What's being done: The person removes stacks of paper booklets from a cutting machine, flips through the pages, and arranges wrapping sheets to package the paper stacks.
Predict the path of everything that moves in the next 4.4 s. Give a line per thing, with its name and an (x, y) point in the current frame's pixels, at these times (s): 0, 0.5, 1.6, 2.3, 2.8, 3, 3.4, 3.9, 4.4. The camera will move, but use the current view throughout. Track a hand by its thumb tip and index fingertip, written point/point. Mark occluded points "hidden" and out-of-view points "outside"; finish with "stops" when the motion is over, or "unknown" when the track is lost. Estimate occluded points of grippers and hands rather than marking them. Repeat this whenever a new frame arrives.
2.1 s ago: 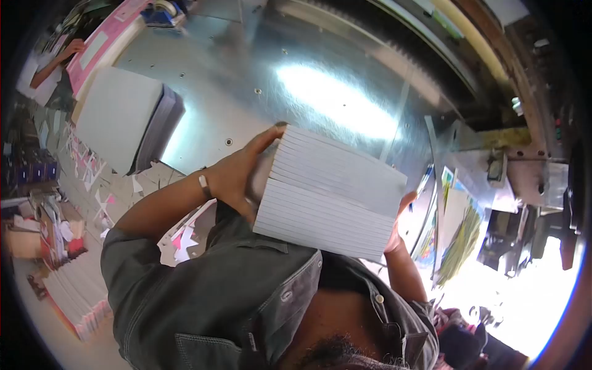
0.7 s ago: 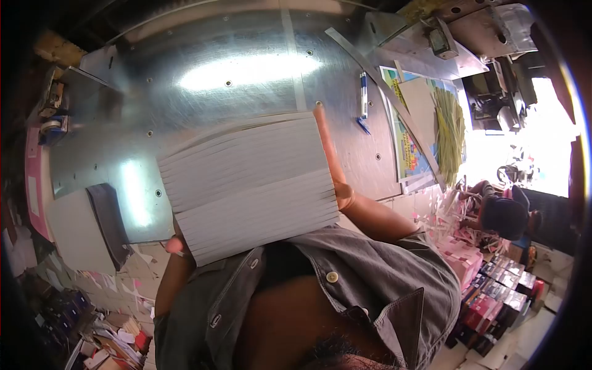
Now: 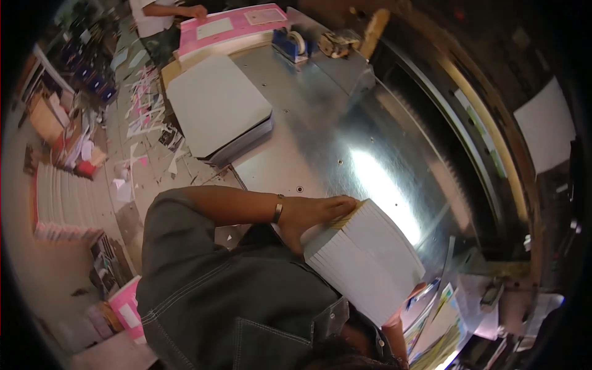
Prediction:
stack of booklets with yellow cover: (364, 259) (374, 256) (398, 230) (398, 231) (399, 231) (399, 223) (408, 179) (399, 120) (384, 99)
left hand: (299, 254)/(357, 202) (306, 257)/(359, 201) (387, 204)/(388, 193) (381, 174)/(394, 200) (353, 177)/(373, 187) (349, 204)/(363, 195) (361, 148)/(372, 146) (351, 91)/(356, 100) (340, 79)/(346, 89)
right hand: (388, 295)/(379, 276) (387, 282)/(381, 265) (438, 258)/(421, 245) (435, 278)/(414, 248) (426, 285)/(416, 253) (416, 276)/(411, 254) (431, 225)/(422, 210) (424, 150)/(421, 145) (418, 125)/(408, 118)

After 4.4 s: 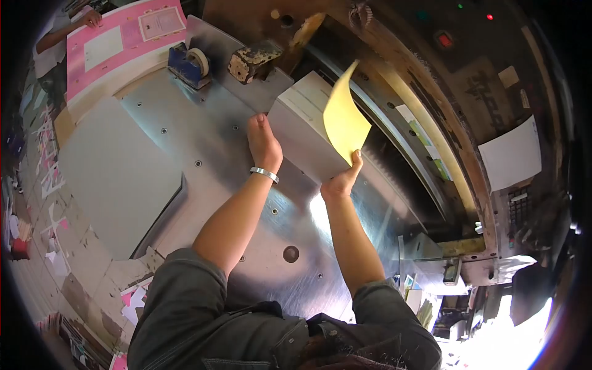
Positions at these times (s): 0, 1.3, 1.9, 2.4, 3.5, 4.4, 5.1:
stack of booklets with yellow cover: (316, 127) (319, 126) (319, 127) (317, 123) (352, 197) stops
left hand: (261, 114)/(266, 118) (257, 110)/(269, 120) (262, 111)/(267, 117) (261, 111)/(266, 114) (295, 178)/(306, 187) (480, 69)/(476, 1) outside
right hand: (359, 151)/(342, 141) (361, 152)/(344, 141) (356, 153)/(345, 142) (355, 151)/(340, 142) (383, 247)/(377, 227) (355, 302)/(380, 275) (359, 297)/(377, 274)

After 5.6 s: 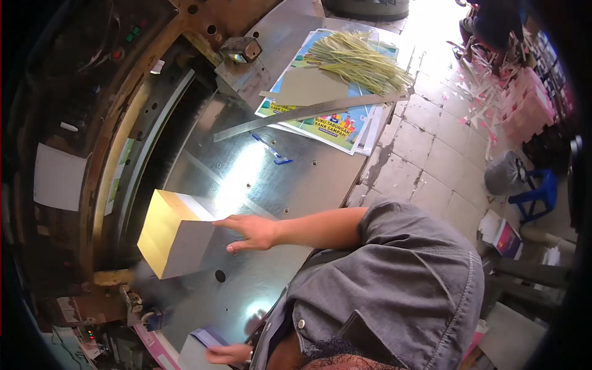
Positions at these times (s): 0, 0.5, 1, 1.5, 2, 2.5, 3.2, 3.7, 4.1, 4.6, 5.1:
left hand: (208, 344)/(203, 344) (290, 286)/(288, 284) (296, 283)/(296, 281) (297, 281)/(297, 278) (296, 282)/(296, 278) (298, 284)/(298, 280) (303, 280)/(303, 275) (301, 274)/(301, 270) (303, 273)/(303, 268) (294, 289)/(295, 283) (296, 270)/(296, 266)

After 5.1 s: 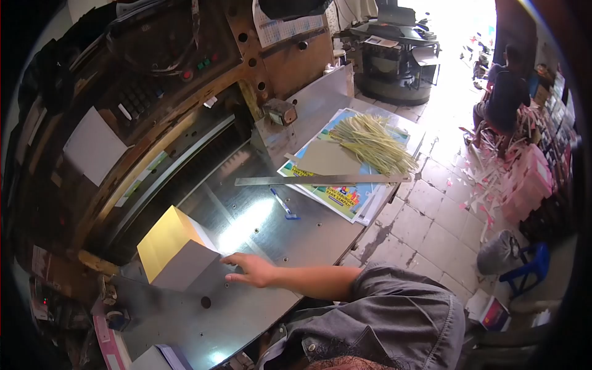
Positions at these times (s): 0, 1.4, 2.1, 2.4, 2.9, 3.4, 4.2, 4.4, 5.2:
left hand: (279, 318)/(279, 315) (287, 317)/(283, 311) (273, 339)/(269, 330) (271, 335)/(269, 328) (262, 356)/(263, 348) (269, 355)/(267, 349) outside outside outside
right hand: (228, 278)/(224, 260) (232, 270)/(224, 258) (236, 275)/(227, 263) (236, 273)/(236, 267) (238, 272)/(241, 268) (235, 279)/(237, 274) (237, 289)/(238, 284) (239, 290)/(239, 285) (210, 325)/(203, 305)

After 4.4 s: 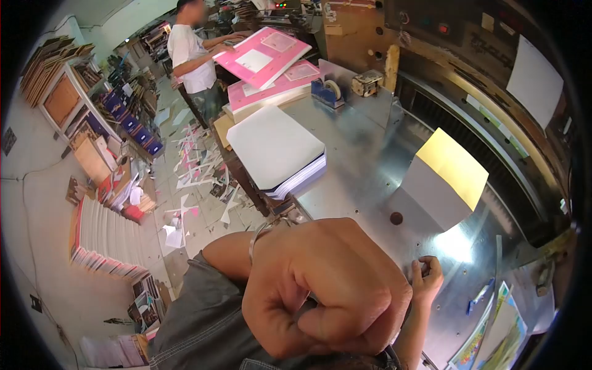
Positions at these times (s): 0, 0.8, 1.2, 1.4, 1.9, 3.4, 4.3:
left hand: (336, 354)/(302, 335) (206, 149)/(208, 148) (227, 159)/(230, 158) (219, 133)/(222, 132) (226, 150)/(217, 134) (236, 101)/(225, 84) (228, 145)/(227, 140)
right hand: (416, 264)/(422, 264) (369, 222)/(391, 214) (367, 221)/(390, 212) (366, 218)/(389, 207) (370, 219)/(396, 209) (377, 213)/(401, 213) (384, 183)/(394, 183)

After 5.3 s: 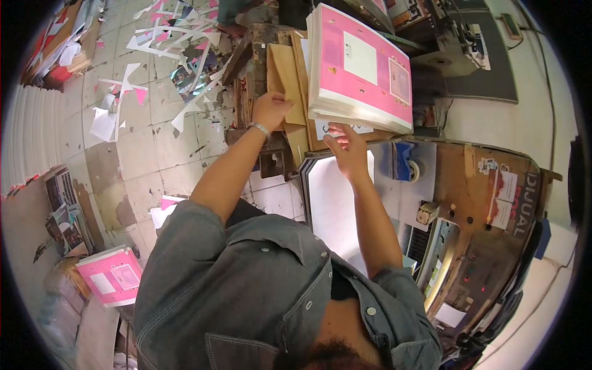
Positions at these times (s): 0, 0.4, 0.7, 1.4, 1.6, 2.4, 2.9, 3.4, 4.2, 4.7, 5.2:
brown wrapping paper sheet: (285, 81) (276, 84) (274, 82) (274, 87) (276, 85) (281, 85) (277, 79) (266, 86) (230, 110) (181, 121) (120, 181)
left hand: (292, 104)/(283, 101) (321, 101)/(316, 102) (314, 101)/(308, 102) (279, 104)/(269, 105) (280, 102)/(270, 101) (283, 86)/(276, 89) (291, 80)/(285, 88) (250, 63)/(246, 69) (173, 104)/(172, 110) (105, 142)/(113, 137) (125, 165)/(122, 144)
right hand: (326, 139)/(330, 127) (330, 143)/(334, 132) (317, 136)/(323, 124) (310, 140)/(313, 136) (312, 142)/(314, 136) (320, 138)/(314, 135) (313, 140)/(286, 138) (313, 139)/(288, 139) (313, 138)/(293, 134) (306, 141)/(283, 130) (278, 151)/(276, 99)

